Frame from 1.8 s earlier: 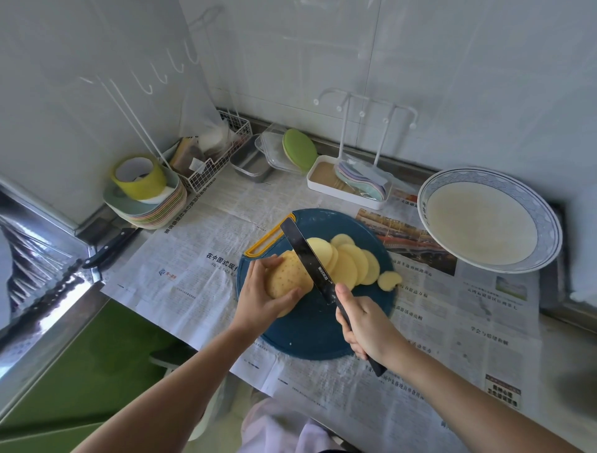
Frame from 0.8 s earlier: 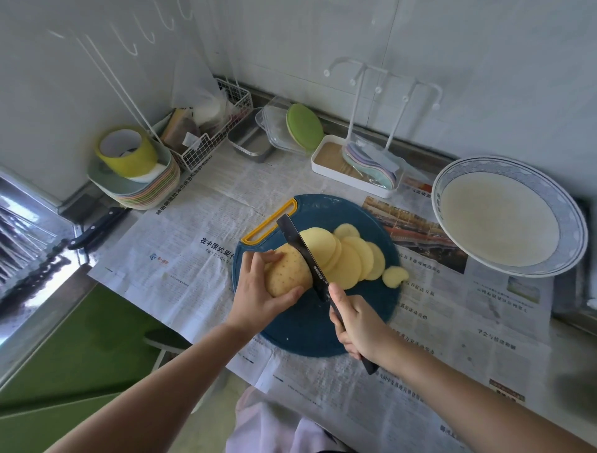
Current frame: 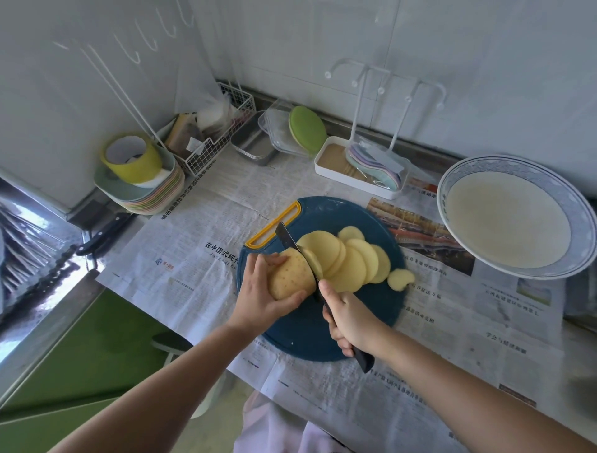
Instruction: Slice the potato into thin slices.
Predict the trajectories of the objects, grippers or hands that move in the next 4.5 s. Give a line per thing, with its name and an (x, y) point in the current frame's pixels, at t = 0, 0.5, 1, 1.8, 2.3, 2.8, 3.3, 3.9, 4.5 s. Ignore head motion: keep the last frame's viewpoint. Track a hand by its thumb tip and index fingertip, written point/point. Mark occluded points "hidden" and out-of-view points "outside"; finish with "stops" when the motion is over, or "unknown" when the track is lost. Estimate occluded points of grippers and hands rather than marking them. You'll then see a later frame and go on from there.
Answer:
black kitchen knife: (316, 282) (312, 285) (306, 288) (317, 275) (314, 279) (310, 282) (308, 281) (313, 288) (304, 281)
peeled potato: (290, 276) (288, 275) (277, 269) (279, 273) stops
left hand: (307, 293)/(286, 259) (303, 290)/(286, 255) (284, 263)/(276, 245) (284, 271)/(272, 251) (286, 272)/(271, 253) (287, 274)/(272, 253) (290, 277)/(270, 256) (292, 286)/(271, 260) (293, 283)/(272, 257)
right hand: (320, 278)/(333, 314) (314, 278)/(325, 314) (313, 283)/(321, 318) (330, 272)/(338, 317) (326, 277)/(336, 326) (319, 285)/(330, 325) (317, 290)/(337, 333) (323, 293)/(337, 333) (310, 284)/(324, 322)

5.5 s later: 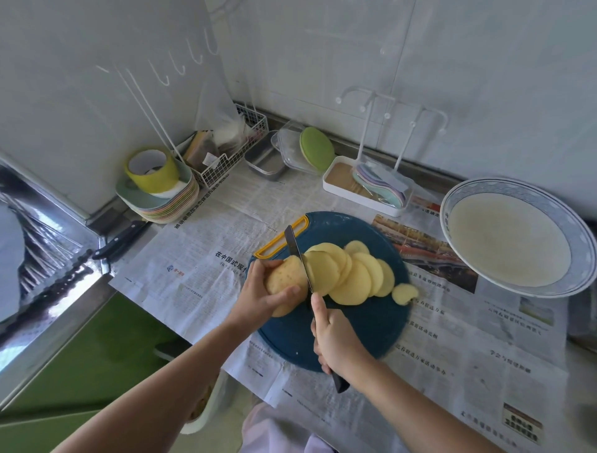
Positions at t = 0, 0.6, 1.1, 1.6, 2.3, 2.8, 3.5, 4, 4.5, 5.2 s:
black kitchen knife: (311, 291) (307, 292) (305, 296) (297, 291) (317, 281) (305, 294) (309, 293) (308, 295) (314, 297) (308, 298)
peeled potato: (286, 284) (285, 284) (284, 283) (273, 278) (276, 284) (278, 286) (280, 285) (278, 285) (281, 286) (283, 287)
left hand: (300, 289)/(284, 263) (297, 288)/(283, 264) (293, 285)/(283, 263) (282, 271)/(277, 260) (288, 279)/(273, 264) (289, 280)/(274, 264) (288, 282)/(274, 264) (292, 280)/(275, 264) (290, 287)/(275, 265) (298, 295)/(279, 268)
right hand: (312, 293)/(319, 330) (306, 295)/(310, 332) (302, 294)/(307, 329) (299, 295)/(301, 330) (327, 279)/(332, 328) (314, 298)/(320, 343) (318, 298)/(327, 344) (318, 301)/(332, 350) (322, 300)/(333, 343) (313, 300)/(328, 341)

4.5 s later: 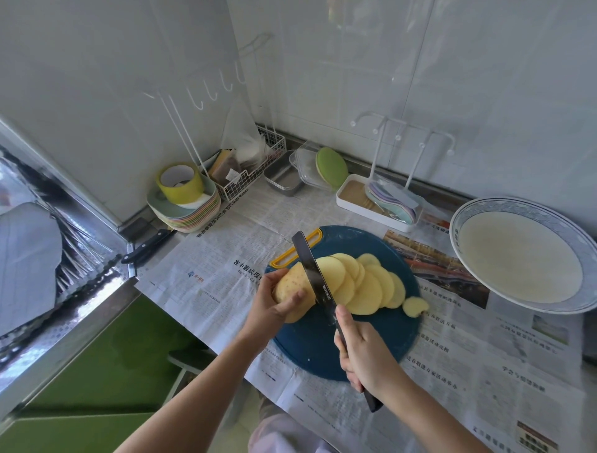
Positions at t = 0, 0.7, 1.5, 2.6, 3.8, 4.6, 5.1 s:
black kitchen knife: (327, 302) (322, 303) (309, 293) (310, 297) (340, 282) (316, 305) (317, 307)
right hand: (336, 304)/(345, 346) (326, 305)/(340, 345) (311, 300)/(320, 336) (308, 300)/(315, 338) (345, 281)/(346, 320) (323, 311)/(329, 354) (323, 310)/(334, 353)

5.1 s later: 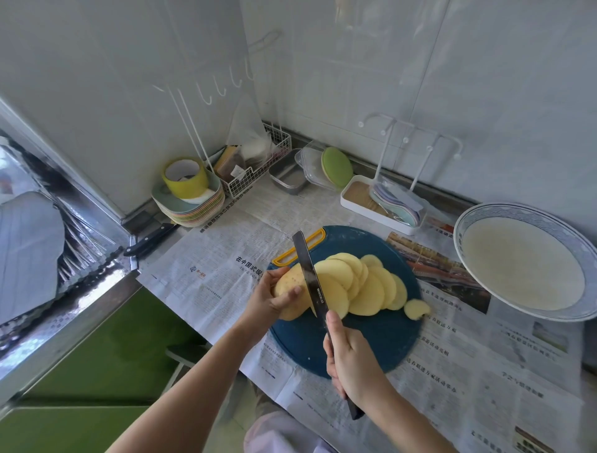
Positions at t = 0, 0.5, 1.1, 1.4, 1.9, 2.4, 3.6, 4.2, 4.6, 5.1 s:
black kitchen knife: (320, 306) (314, 305) (313, 306) (308, 303) (304, 299) (306, 300) (303, 296) (309, 302) (314, 300) (308, 311)
peeled potato: (293, 292) (292, 293) (293, 294) (290, 292) (287, 289) (288, 288) (283, 279) (282, 292) stops
left hand: (305, 290)/(292, 273) (308, 293)/(293, 274) (306, 296)/(294, 274) (301, 291)/(294, 272) (296, 281)/(293, 270) (296, 283)/(293, 271) (296, 261)/(292, 269) (295, 291)/(289, 274) (290, 282)/(285, 270) (291, 281)/(285, 269)
right hand: (326, 310)/(336, 353) (319, 313)/(329, 355) (314, 314)/(324, 354) (308, 309)/(317, 349) (303, 307)/(311, 343) (303, 304)/(311, 339) (300, 301)/(303, 336) (315, 300)/(311, 334) (319, 309)/(335, 352) (313, 325)/(323, 366)

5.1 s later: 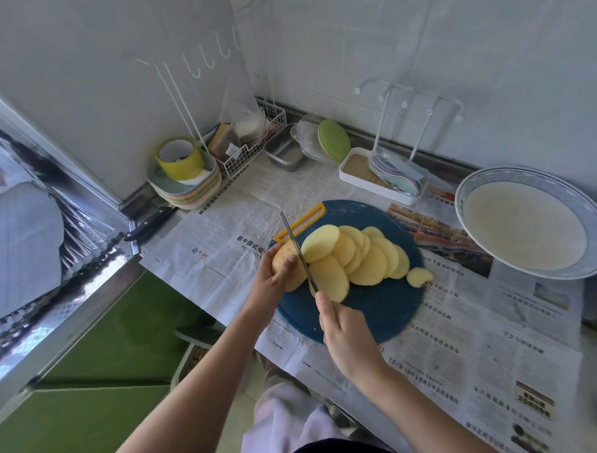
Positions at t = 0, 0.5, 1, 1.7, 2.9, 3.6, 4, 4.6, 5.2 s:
black kitchen knife: (312, 281) (309, 283) (307, 283) (305, 281) (302, 275) (300, 272) (300, 270) (309, 266) (303, 289)
peeled potato: (289, 265) (289, 267) (289, 265) (287, 265) (287, 264) (284, 258) (281, 254) (281, 268) (284, 271)
left hand: (293, 255)/(287, 244) (296, 260)/(288, 244) (296, 262)/(289, 249) (297, 260)/(288, 249) (300, 261)/(291, 250) (291, 249)/(289, 247) (287, 237)/(289, 245) (282, 253)/(281, 253) (283, 258)/(283, 255)
right hand: (317, 295)/(329, 333) (315, 299)/(319, 334) (309, 296)/(310, 334) (303, 295)/(311, 331) (298, 281)/(298, 313) (296, 278)/(302, 310) (295, 274)/(298, 303) (313, 259)/(314, 295) (310, 303)/(320, 341)

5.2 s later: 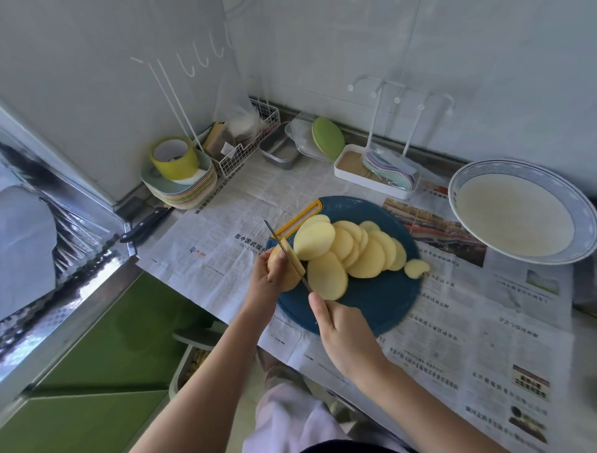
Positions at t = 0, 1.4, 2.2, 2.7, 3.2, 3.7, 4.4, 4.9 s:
black kitchen knife: (304, 281) (297, 281) (299, 280) (304, 278) (304, 264) (302, 287) stops
right hand: (312, 295)/(323, 332) (297, 292)/(308, 330) (300, 292)/(312, 325) (307, 285)/(315, 323) (309, 273)/(325, 311) (309, 306)/(319, 334) (311, 309)/(320, 340) (310, 301)/(323, 338)

